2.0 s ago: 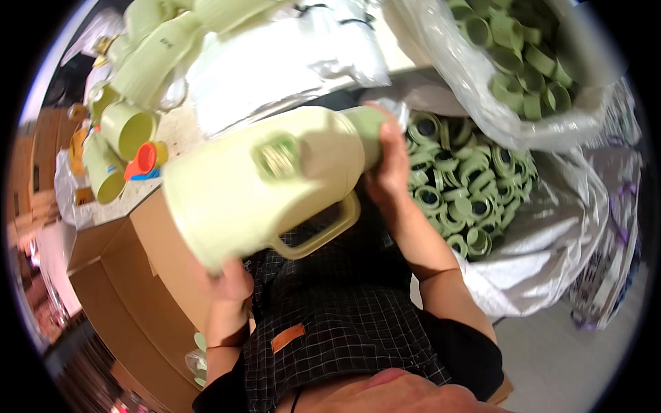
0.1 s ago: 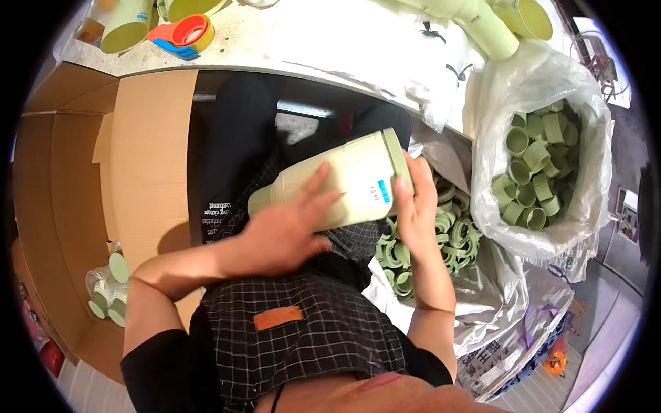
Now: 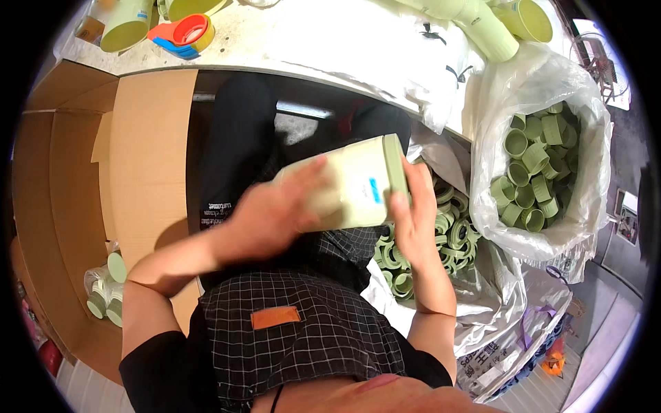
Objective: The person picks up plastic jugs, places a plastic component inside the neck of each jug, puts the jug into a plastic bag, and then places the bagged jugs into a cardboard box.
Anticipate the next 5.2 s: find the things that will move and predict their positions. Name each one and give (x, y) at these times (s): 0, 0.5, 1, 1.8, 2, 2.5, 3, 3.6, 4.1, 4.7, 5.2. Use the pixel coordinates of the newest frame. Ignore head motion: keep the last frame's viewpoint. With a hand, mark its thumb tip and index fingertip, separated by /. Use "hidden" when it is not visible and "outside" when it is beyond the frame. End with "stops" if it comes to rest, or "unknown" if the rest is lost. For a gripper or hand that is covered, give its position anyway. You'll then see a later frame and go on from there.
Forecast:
pale green plastic jug: (333, 189) (333, 185) (339, 176) (340, 186) (299, 173) (97, 190) (131, 215) hidden hidden hidden hidden
green ribbed cup cap: (260, 200) (270, 191) (285, 179) (132, 230) (113, 237) (83, 252) (108, 237) stops
green round jug base: (396, 176) (396, 180) (388, 178) (378, 178) (354, 146) (107, 147) hidden hidden hidden hidden hidden
clear plastic bag: hidden hidden (394, 88) (369, 158) (351, 146) (100, 179) (126, 207) hidden hidden hidden hidden
pale green plastic jug: (193, 6) (193, 6) (193, 6) (193, 6) (193, 6) (193, 6) (193, 6) outside (299, 47) (327, 109) (371, 164)
green ribbed cup cap: hidden hidden hidden hidden hidden hidden hidden hidden (461, 130) (391, 167) hidden
left hand: (301, 208)/(313, 166) (393, 107)/(394, 98) (398, 60)/(395, 73) (334, 227)/(346, 174) (254, 207)/(252, 179) (82, 229)/(88, 216) (95, 220)/(91, 219) outside (192, 50)/(211, 36) (211, 121)/(225, 85) (368, 101)/(354, 115)
right hand: (389, 198)/(397, 162) (410, 182)/(399, 158) (403, 110)/(408, 106) (359, 211)/(372, 194) (304, 218)/(301, 202) (240, 231)/(223, 204) (277, 205)/(273, 191) (510, 156)/(525, 158) (481, 138)/(457, 106) (417, 160)/(397, 137) (407, 191)/(405, 181)

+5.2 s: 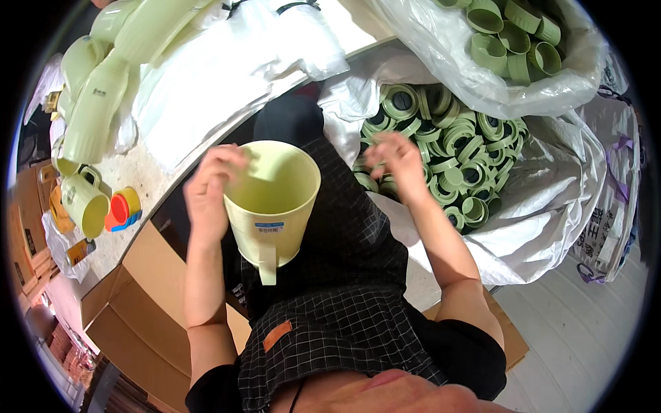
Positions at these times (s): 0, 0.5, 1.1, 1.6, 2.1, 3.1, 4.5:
pale green plastic jug: (271, 206) (251, 195) (255, 258) (267, 259) (282, 266) (258, 239) (269, 228)
green ribbed cup cap: hidden hidden (243, 296) (242, 292) (241, 288) (225, 269) hidden
green round jug base: hidden (410, 112) (269, 200) (293, 213) (334, 228) (318, 197) (288, 186)
clear plastic bag: hidden hidden hidden hidden hidden (206, 125) (277, 178)
left hand: (205, 178)/(228, 176) (229, 242)/(212, 219) (241, 252)/(242, 232) (265, 261)/(253, 235) (289, 279)/(277, 259) (217, 113)/(213, 112) (277, 274)/(235, 244)
right hand: (381, 150)/(374, 139) (418, 122)/(415, 126) (303, 260)/(275, 199) (307, 251)/(295, 200) (258, 171)/(273, 195) (278, 168)/(276, 166) (330, 211)/(329, 190)

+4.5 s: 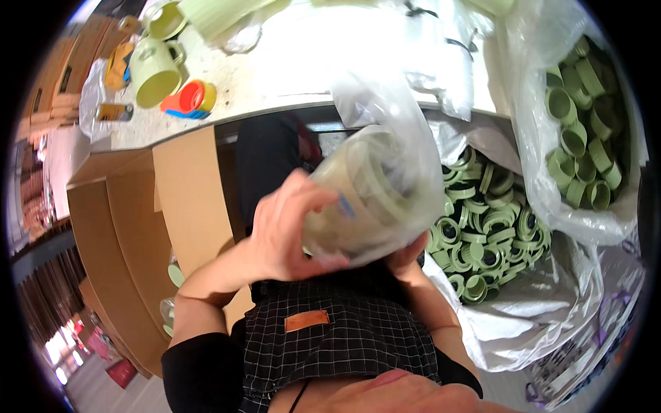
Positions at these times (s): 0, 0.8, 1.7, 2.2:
pale green plastic jug: (356, 201) (170, 226) hidden hidden
clear plastic bag: (382, 165) (165, 216) hidden hidden
pale green plastic jug: (155, 72) (155, 72) (138, 62) (150, 80)
green ribbed cup cap: hidden hidden (570, 124) (456, 186)
left hand: (342, 245)/(337, 196) (161, 229)/(174, 229) (162, 55)/(152, 67) (104, 131)/(116, 110)
right hand: (395, 218)/(403, 201) (296, 265)/(277, 240) (569, 126)/(592, 141) (441, 204)/(472, 183)

